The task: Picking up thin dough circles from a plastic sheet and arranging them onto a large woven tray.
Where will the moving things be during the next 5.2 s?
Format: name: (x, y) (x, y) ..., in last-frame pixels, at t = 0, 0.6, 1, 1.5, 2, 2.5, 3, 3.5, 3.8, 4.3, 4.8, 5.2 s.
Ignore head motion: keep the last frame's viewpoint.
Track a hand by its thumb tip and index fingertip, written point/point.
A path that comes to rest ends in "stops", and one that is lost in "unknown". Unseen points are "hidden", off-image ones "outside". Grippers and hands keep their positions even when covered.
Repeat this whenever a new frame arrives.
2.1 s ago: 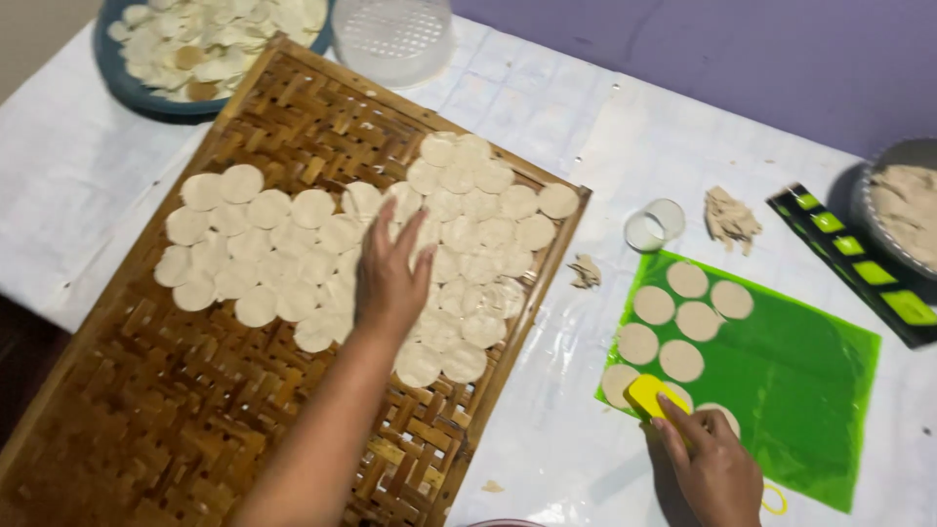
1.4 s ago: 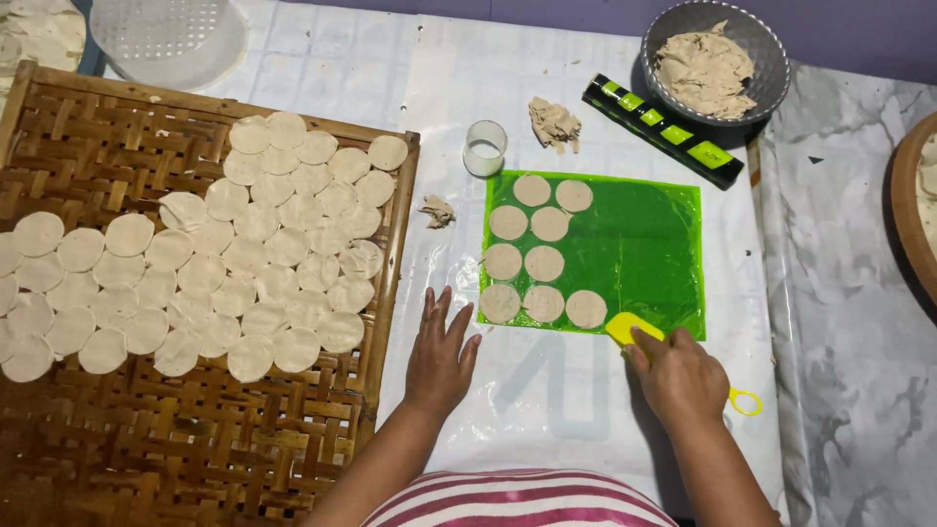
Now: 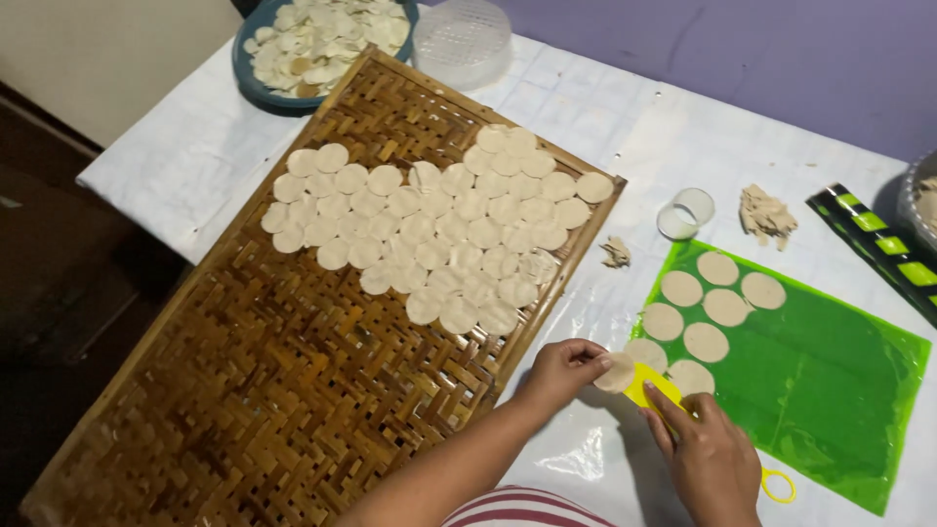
yellow plastic spatula: (654, 389) (674, 408) (677, 406) (650, 391) (687, 405) (753, 431) (738, 412) (727, 404) (720, 387) (644, 375) (635, 375) (649, 390)
thin dough circle: (613, 372) (352, 177) (370, 162) (362, 154) stops
thin dough circle: (691, 379) (691, 379) (691, 379) (691, 379) (691, 379) (691, 379) (691, 379) (691, 379) (689, 365) (606, 359) (423, 216) (390, 159)
left hand: (607, 361)/(608, 357) (352, 181)/(346, 172) (362, 158)/(359, 154) (374, 161)/(343, 130) (592, 325)/(597, 289) (605, 358)/(608, 325) (607, 355)/(607, 325) (606, 354)/(607, 325) (601, 342)/(608, 322) (598, 345)/(602, 343) (414, 217)/(415, 208) (388, 155)/(387, 147)
right hand: (645, 417)/(647, 389) (676, 421)/(684, 402) (681, 421)/(687, 402) (652, 415)/(657, 386) (682, 426)/(689, 404) (741, 447)/(754, 431) (717, 427)/(732, 415) (707, 420)/(722, 411) (705, 410)/(713, 389) (633, 403)/(635, 374) (635, 400)/(639, 378) (651, 419)/(649, 394)

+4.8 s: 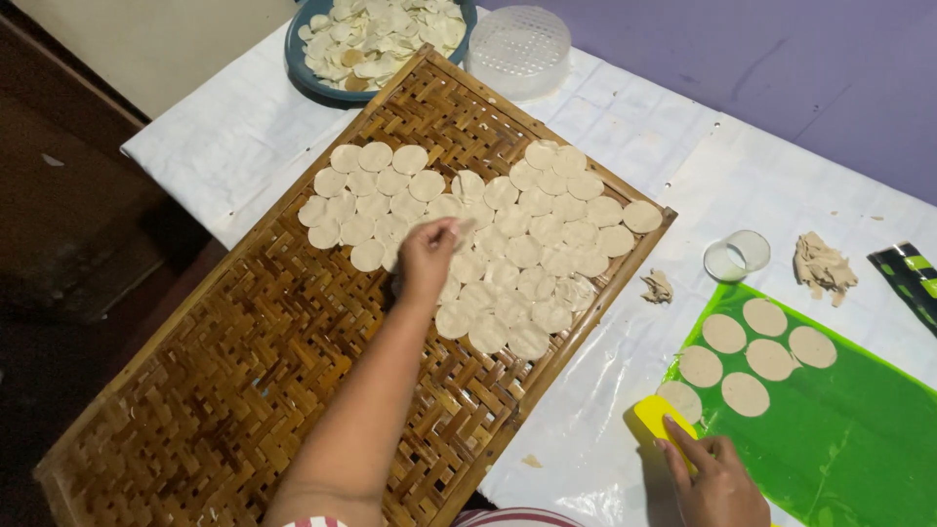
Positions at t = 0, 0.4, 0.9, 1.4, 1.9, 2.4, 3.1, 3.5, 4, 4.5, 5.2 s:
yellow plastic spatula: (666, 420) (675, 435) (680, 440) (776, 445) (771, 433) (766, 409) (662, 398) (683, 423) (696, 436) (768, 415) (781, 390)
thin dough circle: (463, 230) (434, 167) (433, 165) stops
thin dough circle: (745, 394) (745, 394) (745, 394) (745, 394) (745, 394) (739, 386) (601, 349) (447, 176) (468, 162) stops
left hand: (455, 231)/(456, 221) (433, 164)/(433, 155) (419, 148)/(411, 155) (575, 289)/(572, 242) (631, 419)/(644, 382) (625, 398)/(629, 370) (595, 340)/(595, 335) (447, 180)/(448, 176) (460, 152)/(459, 148) (527, 204)/(516, 157) (626, 387)/(639, 356)
right hand: (665, 447)/(671, 424) (674, 464)/(676, 439) (682, 472)/(682, 448) (766, 460)/(780, 447) (755, 445)/(768, 438) (747, 429)/(759, 413) (654, 424)/(661, 399) (684, 449)/(691, 424) (692, 462)/(704, 438) (756, 434)/(769, 419) (767, 406)/(775, 399)

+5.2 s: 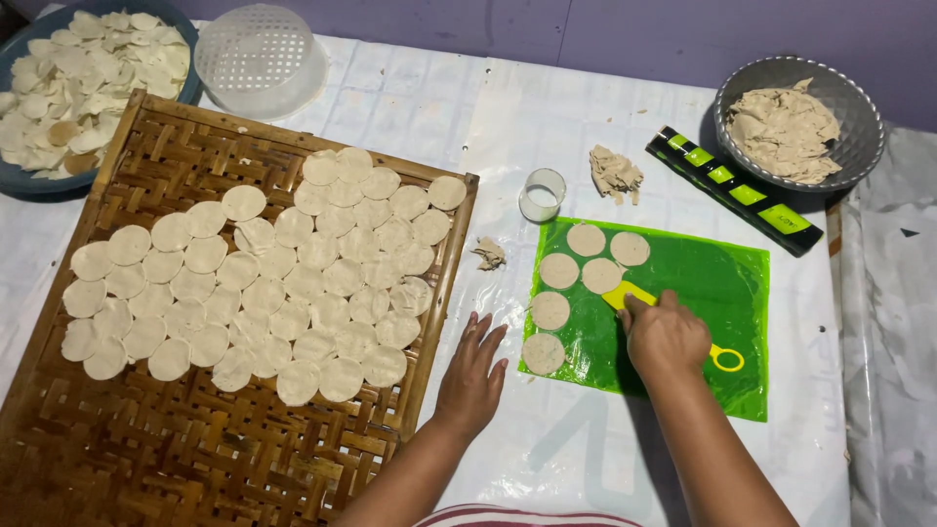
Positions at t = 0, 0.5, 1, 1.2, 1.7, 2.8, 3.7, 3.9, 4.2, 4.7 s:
yellow plastic spatula: (630, 299) (593, 299) (517, 348) (536, 344) (556, 349) (652, 274) (549, 320) (529, 335) (517, 344) (562, 349)
thin dough circle: (602, 275) (568, 281) (465, 320) (336, 283) (251, 240) (231, 236) stops
thin dough circle: (630, 249) (630, 249) (630, 249) (630, 249) (630, 249) (630, 249) (513, 318) (493, 324) (463, 329) (292, 215)
left hand: (503, 361)/(502, 327) (482, 311)/(501, 306) (459, 313)/(460, 309) (321, 284)/(324, 278) (233, 230)/(231, 226) (508, 371)/(513, 341) (467, 311)/(505, 322) (471, 320)/(478, 318) (453, 320)/(457, 315) (283, 206)/(284, 204)
right hand: (623, 318)/(629, 307) (586, 321)/(590, 296) (519, 373)/(516, 348) (537, 371)/(536, 347) (563, 372)/(562, 347) (649, 287)/(656, 281) (549, 347)/(544, 316) (523, 363)/(520, 333) (518, 367)/(518, 343) (568, 369)/(568, 347)

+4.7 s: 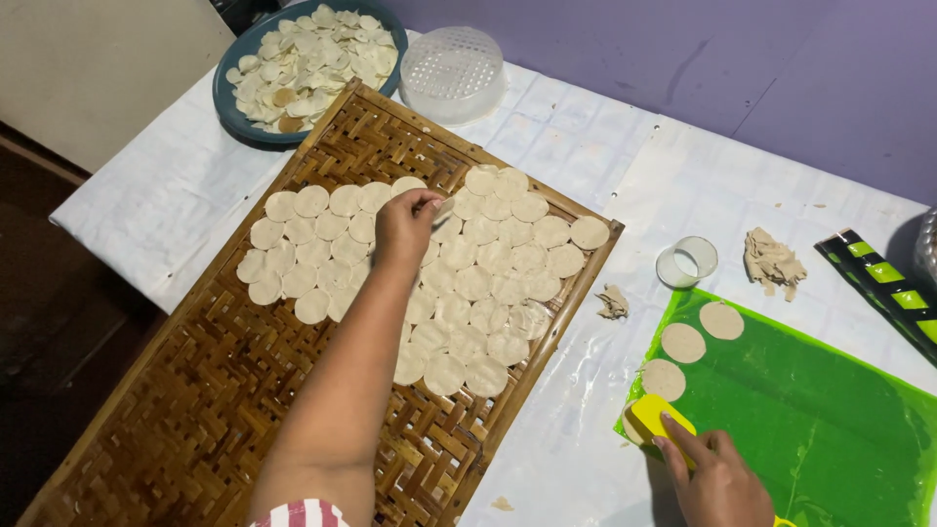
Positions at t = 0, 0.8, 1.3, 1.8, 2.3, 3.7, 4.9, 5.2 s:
yellow plastic spatula: (662, 420) (723, 390) (747, 340) (745, 329) (637, 369) (691, 380) (699, 349) (643, 388)
thin dough circle: (442, 211) (426, 198) stops
thin dough circle: (720, 319) (720, 319) (720, 319) (720, 311) (597, 352) (446, 167) (439, 180) (439, 180)
thin dough circle: (682, 343) (682, 343) (682, 343) (682, 343) (682, 343) (682, 343) (671, 333) (605, 374)
left hand: (438, 201)/(438, 199) (449, 189)/(426, 153) (607, 403)/(618, 377) (592, 389)/(605, 370) (574, 342)/(587, 346) (449, 171)/(433, 139) (582, 388)/(592, 373) (568, 365)/(594, 381)
right hand: (664, 444)/(669, 420) (714, 413)/(723, 395) (739, 357)/(749, 352) (726, 350)/(737, 335) (624, 396)/(626, 364) (689, 406)/(698, 383) (688, 372)/(694, 349) (639, 412)/(636, 381)

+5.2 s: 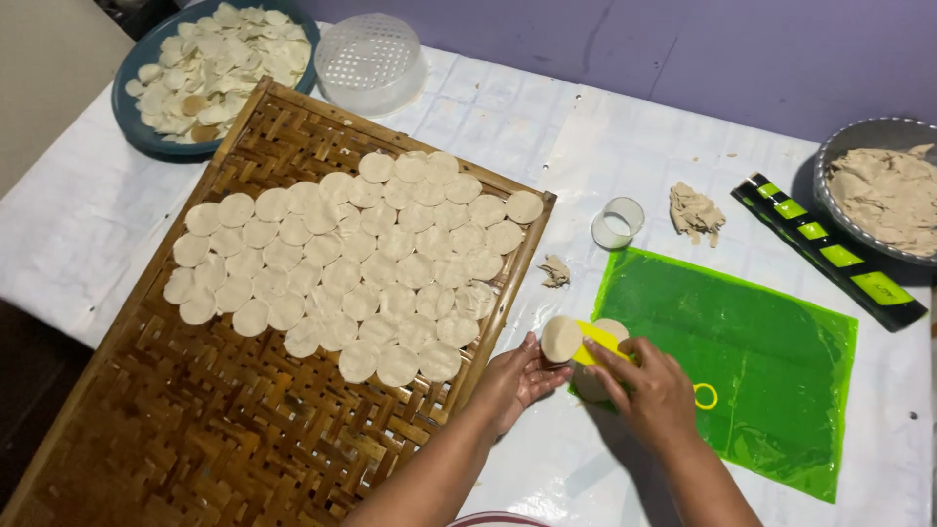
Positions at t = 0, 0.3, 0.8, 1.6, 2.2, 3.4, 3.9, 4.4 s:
yellow plastic spatula: (597, 346) (567, 392) (590, 431) (662, 415) (656, 375) (535, 428) (547, 431) (618, 399)
thin dough circle: (561, 338) (526, 377) (446, 393) (434, 393) (426, 391) stops
thin dough circle: (612, 331) (612, 331) (612, 331) (612, 331) (612, 331) (504, 409) (394, 400) (378, 395)
left hand: (527, 335)/(554, 348) (522, 377)/(524, 371) (435, 397)/(430, 388) (443, 403)/(431, 379) (512, 444)/(517, 429) (494, 400)/(498, 395) (380, 405)/(379, 396) (357, 389)/(343, 370)
right hand: (597, 369)/(590, 340) (566, 416)/(579, 357) (588, 451)/(607, 395) (657, 432)/(672, 409) (651, 395)/(663, 387) (535, 453)/(528, 422) (552, 455)/(551, 426) (617, 427)/(621, 398)

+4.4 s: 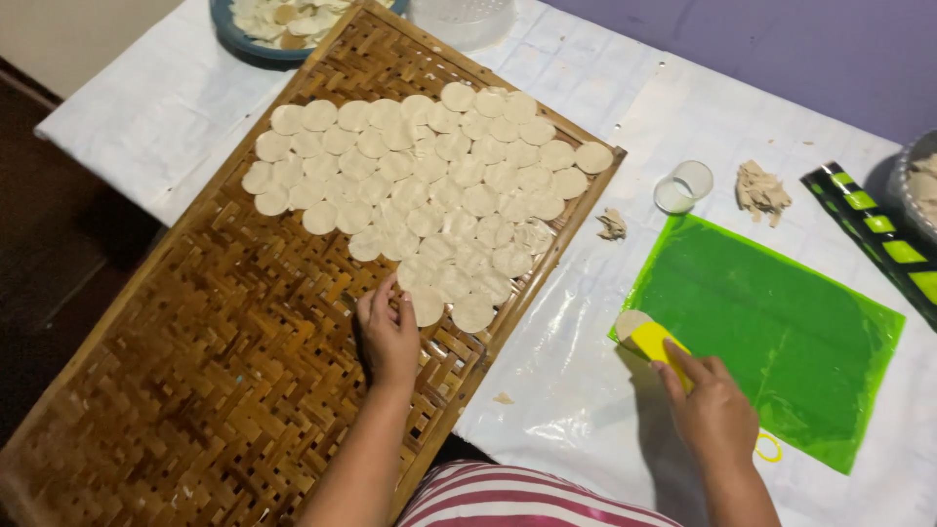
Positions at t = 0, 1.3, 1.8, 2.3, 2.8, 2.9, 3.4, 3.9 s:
yellow plastic spatula: (659, 346) (634, 335) (591, 355) (601, 351) (619, 349) (628, 346) (720, 366) (899, 375)
thin dough circle: (631, 325) (615, 317) (515, 322) (402, 279) (384, 267) (376, 266) stops
small dough scrap clump: (611, 224) (611, 224) (611, 224) (611, 224) (611, 224) (611, 224) (619, 230) (777, 210)
left hand: (409, 297)/(397, 278) (546, 321)/(564, 330) (517, 324)/(522, 316) (392, 282)/(392, 274) (371, 261)/(353, 239) (398, 253)/(378, 229) (620, 238)/(628, 205) (773, 215)/(780, 199)
right hand: (654, 370)/(661, 346) (635, 361)/(640, 330) (591, 377)/(593, 350) (602, 371)/(606, 348) (621, 371)/(627, 347) (627, 368)/(634, 346) (716, 386)/(728, 363) (873, 395)/(903, 379)

